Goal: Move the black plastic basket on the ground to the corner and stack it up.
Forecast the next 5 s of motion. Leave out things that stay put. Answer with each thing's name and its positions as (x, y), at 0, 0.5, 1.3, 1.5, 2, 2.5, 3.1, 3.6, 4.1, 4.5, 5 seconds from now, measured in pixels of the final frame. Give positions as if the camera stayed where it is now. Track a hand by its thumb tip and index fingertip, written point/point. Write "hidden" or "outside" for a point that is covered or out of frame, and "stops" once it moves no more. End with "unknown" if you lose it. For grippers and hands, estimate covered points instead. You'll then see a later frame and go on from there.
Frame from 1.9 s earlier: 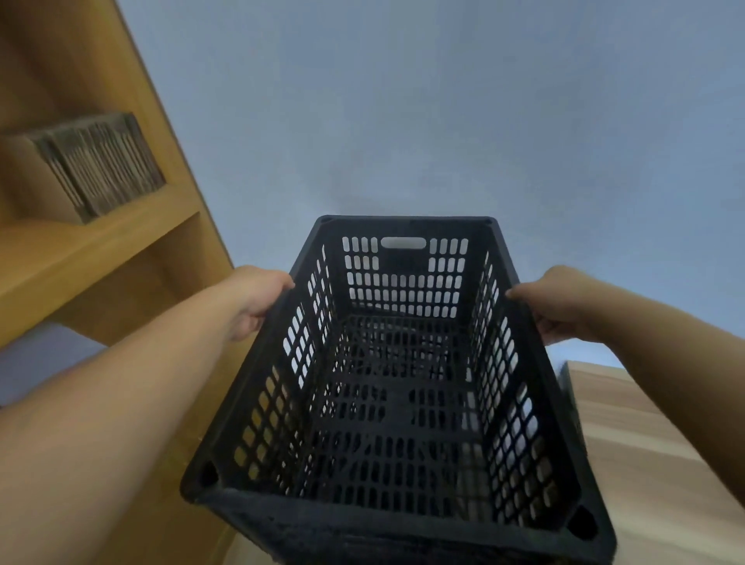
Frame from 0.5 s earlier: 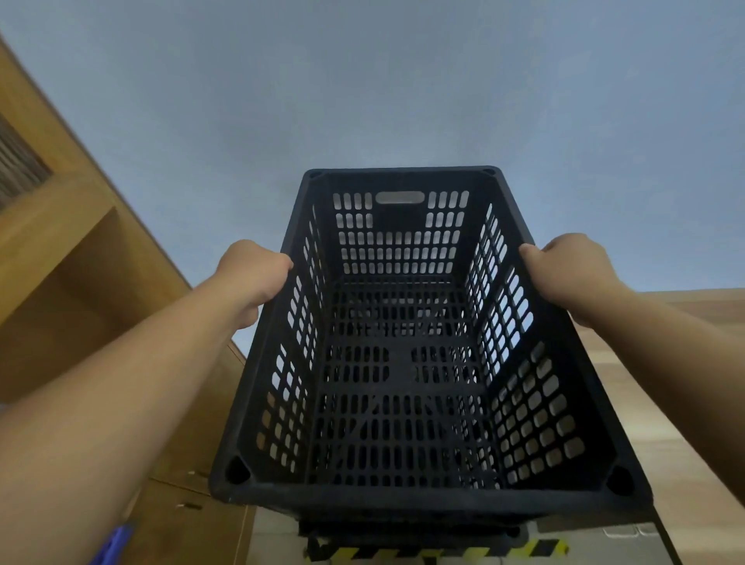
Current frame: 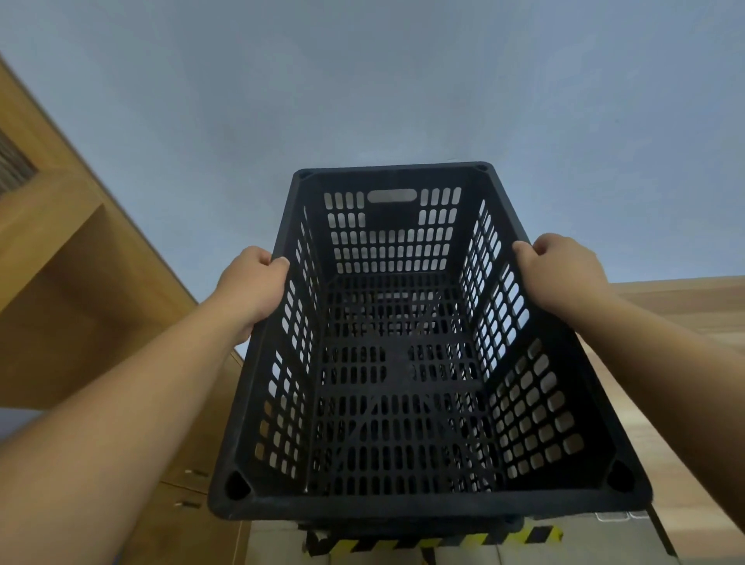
black plastic basket: (407, 344) (409, 351) (419, 359) (441, 365) (449, 354) (451, 351) (437, 351) (438, 349) (456, 325) (453, 292) (449, 276)
left hand: (282, 256)/(283, 270) (282, 258)/(285, 255) (284, 273)/(288, 272) (294, 291)/(294, 287) (299, 318)/(286, 313) (352, 294)/(314, 244) (322, 232)/(307, 197) (318, 244)/(302, 195) (319, 263)/(279, 220) (316, 268)/(264, 236) (311, 274)/(268, 252)
right hand: (521, 239)/(533, 270) (527, 277)/(530, 264) (533, 277)/(535, 257) (540, 264)/(536, 247) (518, 238)/(509, 214) (546, 295)/(566, 237) (557, 396)/(602, 352) (573, 391)/(610, 337) (605, 319)/(611, 269) (588, 255)/(582, 211) (568, 227)/(570, 181)

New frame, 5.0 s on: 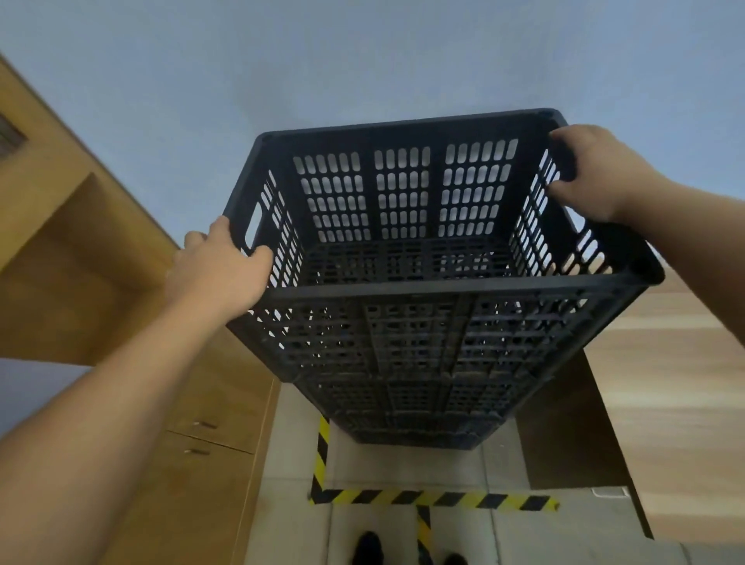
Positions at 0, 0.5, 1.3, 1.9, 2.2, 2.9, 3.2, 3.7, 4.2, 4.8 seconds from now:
black plastic basket: (413, 247) (416, 250) (413, 260) (415, 273) (413, 278) (408, 289) (405, 280) (412, 274) (410, 279) (416, 279)
left hand: (263, 243)/(225, 220) (240, 240)/(231, 204) (253, 252)/(237, 220) (243, 255)/(228, 226) (231, 261)/(222, 232) (221, 277)/(219, 249) (226, 264)/(232, 250) (237, 261)/(240, 251) (240, 259)/(240, 254) (234, 255)/(229, 245)
right hand: (552, 193)/(560, 139) (604, 248)/(592, 184) (622, 251)/(600, 188) (616, 264)/(616, 196) (626, 270)/(613, 204) (605, 272)/(612, 261) (598, 276)/(601, 268) (607, 253)/(608, 247) (617, 254)/(619, 247) (611, 257)/(626, 246)

